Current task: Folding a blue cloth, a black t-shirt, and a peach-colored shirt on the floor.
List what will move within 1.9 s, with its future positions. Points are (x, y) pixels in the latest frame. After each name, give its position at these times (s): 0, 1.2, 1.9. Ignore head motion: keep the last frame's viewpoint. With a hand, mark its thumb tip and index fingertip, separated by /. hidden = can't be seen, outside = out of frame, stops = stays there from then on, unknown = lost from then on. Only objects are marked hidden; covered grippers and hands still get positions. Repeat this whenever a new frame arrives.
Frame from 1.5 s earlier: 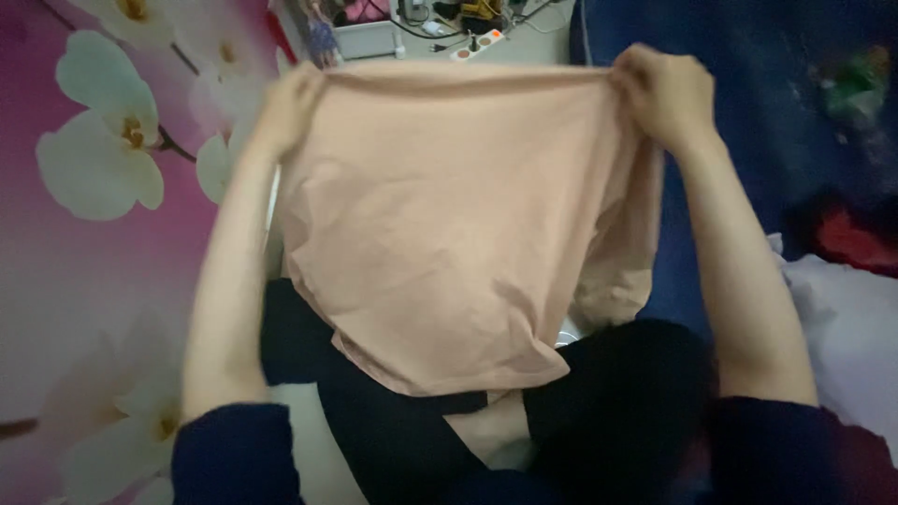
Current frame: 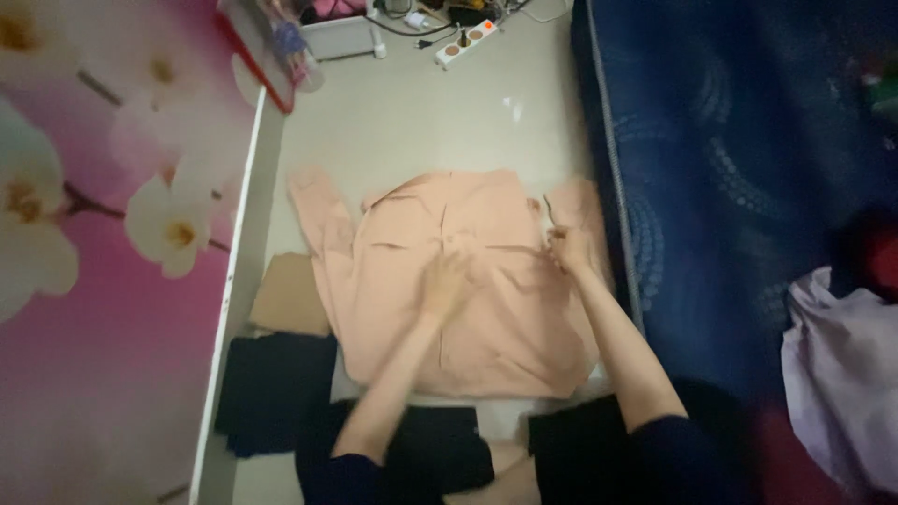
left hand: (476, 288)/(468, 263) (485, 270)/(456, 245) (485, 266)/(453, 243)
right hand: (552, 239)/(548, 232) (541, 218)/(549, 212) (567, 180)/(588, 170)

